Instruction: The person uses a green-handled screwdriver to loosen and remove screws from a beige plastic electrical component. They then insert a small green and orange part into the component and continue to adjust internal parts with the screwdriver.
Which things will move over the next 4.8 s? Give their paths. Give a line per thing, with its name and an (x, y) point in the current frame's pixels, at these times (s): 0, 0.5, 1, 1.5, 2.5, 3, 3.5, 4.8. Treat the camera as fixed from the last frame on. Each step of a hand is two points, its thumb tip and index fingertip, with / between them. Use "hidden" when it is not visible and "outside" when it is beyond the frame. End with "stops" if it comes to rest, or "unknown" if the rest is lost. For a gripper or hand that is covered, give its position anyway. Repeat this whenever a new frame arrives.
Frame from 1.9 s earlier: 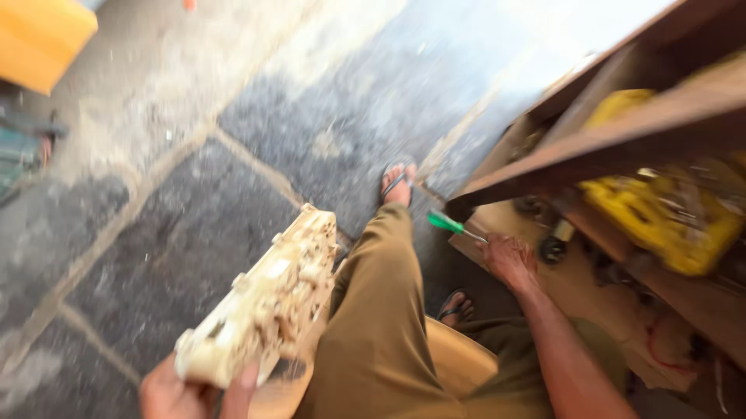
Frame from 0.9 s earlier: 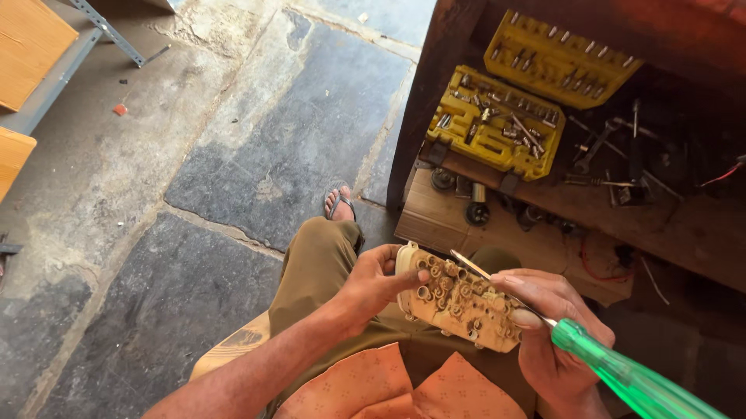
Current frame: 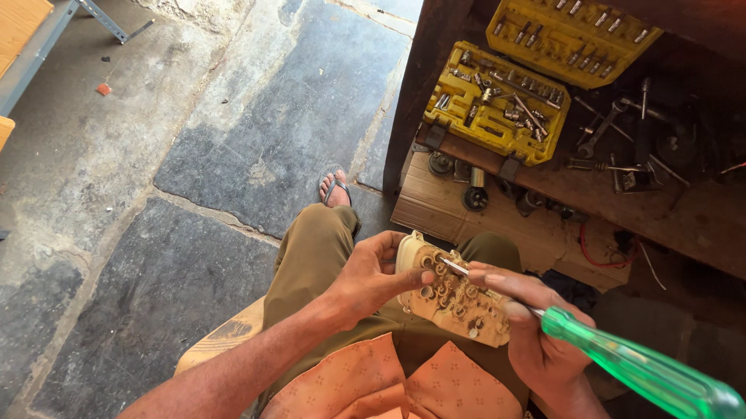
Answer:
beige plastic instrument cluster housing: (455, 294) (459, 301) (461, 307) (463, 310) (463, 311) (455, 301) (443, 294) (427, 299)
green-handled screwdriver: (555, 322) (589, 322) (589, 323) (582, 316) (572, 303) hidden hidden (423, 324)
left hand: (432, 277)/(421, 247) (436, 292)/(425, 257) (441, 299)/(428, 263) (445, 300)/(430, 267) (445, 300)/(429, 272) (426, 283)/(414, 258) (418, 279)/(406, 251) (409, 298)/(408, 270)
right hand: (510, 297)/(497, 275) (509, 294)/(521, 273) (510, 297)/(518, 269) (516, 302)/(521, 274) (496, 285)/(503, 274) outside outside (437, 304)/(436, 290)

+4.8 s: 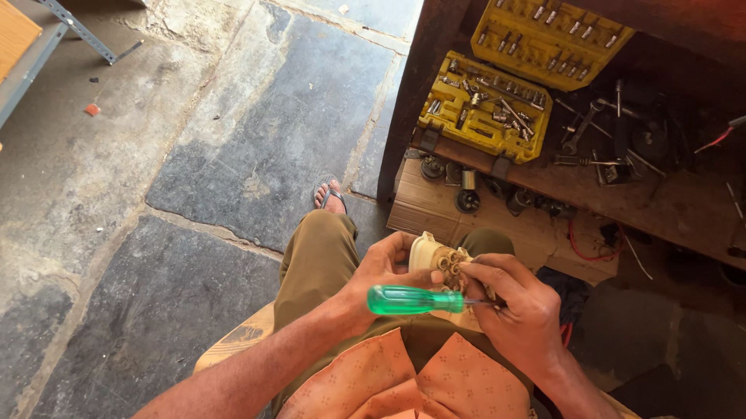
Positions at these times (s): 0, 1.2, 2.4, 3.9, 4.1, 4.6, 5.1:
beige plastic instrument cluster housing: (457, 277) (466, 288) (458, 291) (464, 295) (463, 293) (462, 296) (449, 292)
green-handled screwdriver: (457, 303) (594, 291) (569, 306) (574, 285) (578, 283) (566, 293) (545, 320)
left hand: (439, 275)/(432, 250) (437, 274)/(419, 253) (444, 279)/(421, 256) (447, 286)/(429, 263) (446, 284)/(427, 260) (448, 288)/(429, 263) (437, 279)/(421, 259)
right hand: (469, 280)/(469, 264) (542, 281)/(555, 268) (501, 291)/(514, 256) (487, 268)/(496, 253) (503, 279)/(510, 248) (492, 286)/(488, 267) (474, 290)/(478, 274)

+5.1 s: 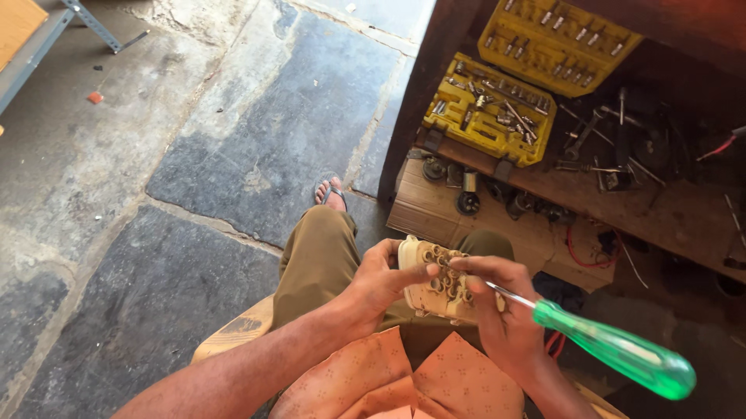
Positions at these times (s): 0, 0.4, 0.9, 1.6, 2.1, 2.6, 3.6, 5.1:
beige plastic instrument cluster housing: (448, 283) (455, 286) (455, 288) (450, 286) (449, 280) (442, 266) (443, 262) (435, 260)
green-handled screwdriver: (545, 313) (572, 305) (560, 288) (534, 292) outside outside stops
left hand: (435, 269)/(419, 249) (436, 274)/(422, 251) (438, 274)/(422, 253) (434, 274)/(418, 253) (412, 262)/(405, 240) (403, 251)/(398, 231) (406, 247)/(400, 228) (407, 243)/(394, 218)
right hand: (473, 279)/(478, 264) (501, 283)/(512, 269) (492, 280)/(486, 264) (472, 275)/(475, 267) outside outside outside unknown

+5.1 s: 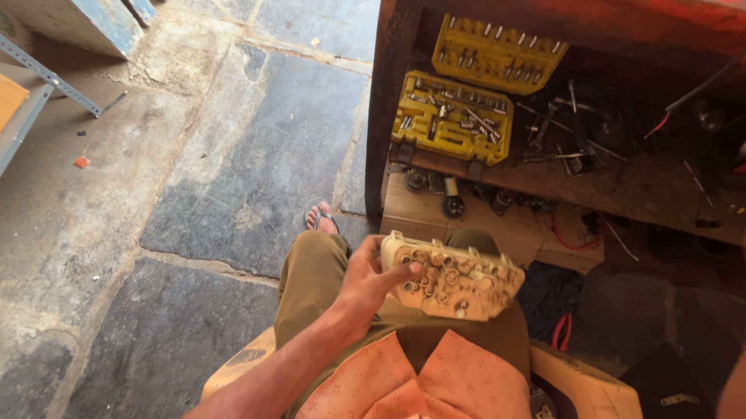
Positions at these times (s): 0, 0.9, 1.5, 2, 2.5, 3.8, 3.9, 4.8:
beige plastic instrument cluster housing: (451, 278) (419, 191) (446, 216) (467, 241) (466, 288) (431, 253) (443, 249) (470, 291)
small green and orange gauge: hidden hidden hidden hidden hidden (518, 247) (514, 250) (495, 268)
left hand: (421, 266)/(402, 241) (408, 272)/(413, 263) (421, 291)/(431, 283) (430, 299)/(449, 295) (437, 334)/(450, 322) (417, 253)/(397, 239) (417, 253)/(410, 239) (440, 317)/(457, 308)

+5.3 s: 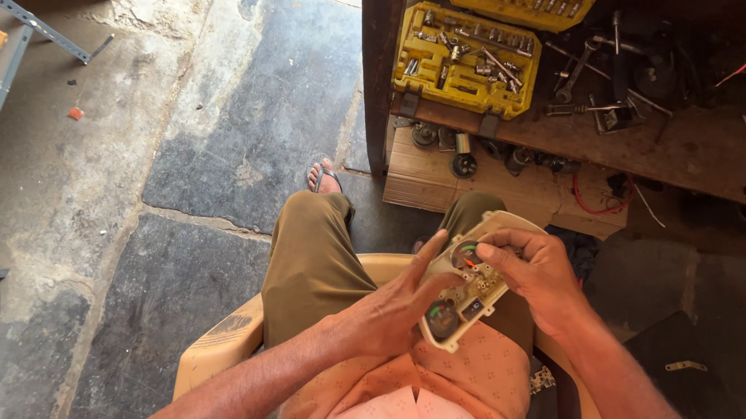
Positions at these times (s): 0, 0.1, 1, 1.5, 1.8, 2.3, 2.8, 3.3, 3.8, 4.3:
beige plastic instrument cluster housing: (476, 279) (478, 279) (490, 272) (493, 271) (492, 269) (469, 261) (456, 200) (433, 170) (446, 176) (431, 170)
small green and orange gauge: (469, 256) (466, 257) (455, 276) (453, 267) (452, 266) (438, 258) hidden hidden hidden hidden
left hand: (418, 331)/(462, 283) (434, 360)/(458, 275) (426, 331)/(449, 240) (425, 330)/(451, 269) (427, 334)/(448, 266) (434, 315)/(439, 253) (392, 236)/(429, 227) (357, 229)/(420, 217) (364, 237)/(425, 223) (357, 235)/(418, 222)
right hand: (484, 251)/(480, 251) (481, 252)/(477, 252) (470, 266)/(462, 266) (462, 260)/(455, 263) (459, 261)/(454, 260) (519, 232)/(498, 227) (522, 237)/(532, 227) (456, 264)/(463, 253) (431, 251)/(429, 245) (481, 235)/(489, 218)

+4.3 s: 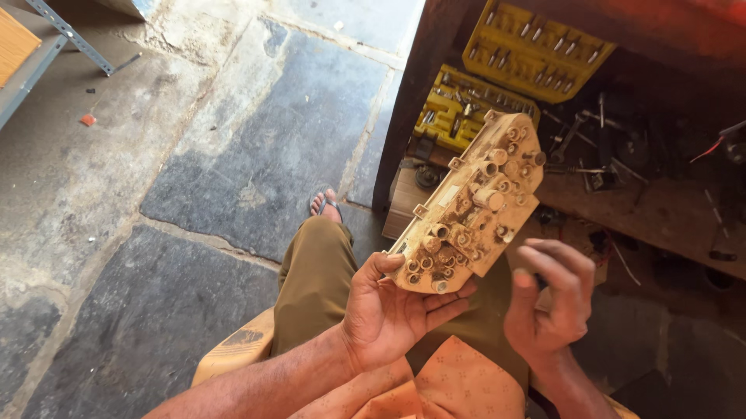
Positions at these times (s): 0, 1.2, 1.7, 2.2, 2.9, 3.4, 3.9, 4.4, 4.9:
beige plastic instrument cluster housing: (469, 205) (434, 197) (435, 211) (441, 218) (442, 218) (439, 219) (438, 227) stops
green-handled screwdriver: hidden (677, 112) (554, 283) (556, 285) (551, 283) (559, 288) (560, 277) (562, 261) (559, 265)
left hand: (397, 257)/(450, 252) (381, 237)/(427, 238) (393, 243)/(432, 244) (394, 250)/(437, 253) (395, 251)/(439, 256) (395, 250)/(438, 255) (400, 259)/(441, 266) stops
right hand: (513, 267)/(523, 251) (699, 106)/(676, 102) (510, 277)/(516, 265) (509, 275)/(519, 267) (505, 276)/(513, 265) (503, 271)/(510, 250) (499, 262)/(496, 245) (506, 262)/(501, 237) (498, 267)/(499, 240)

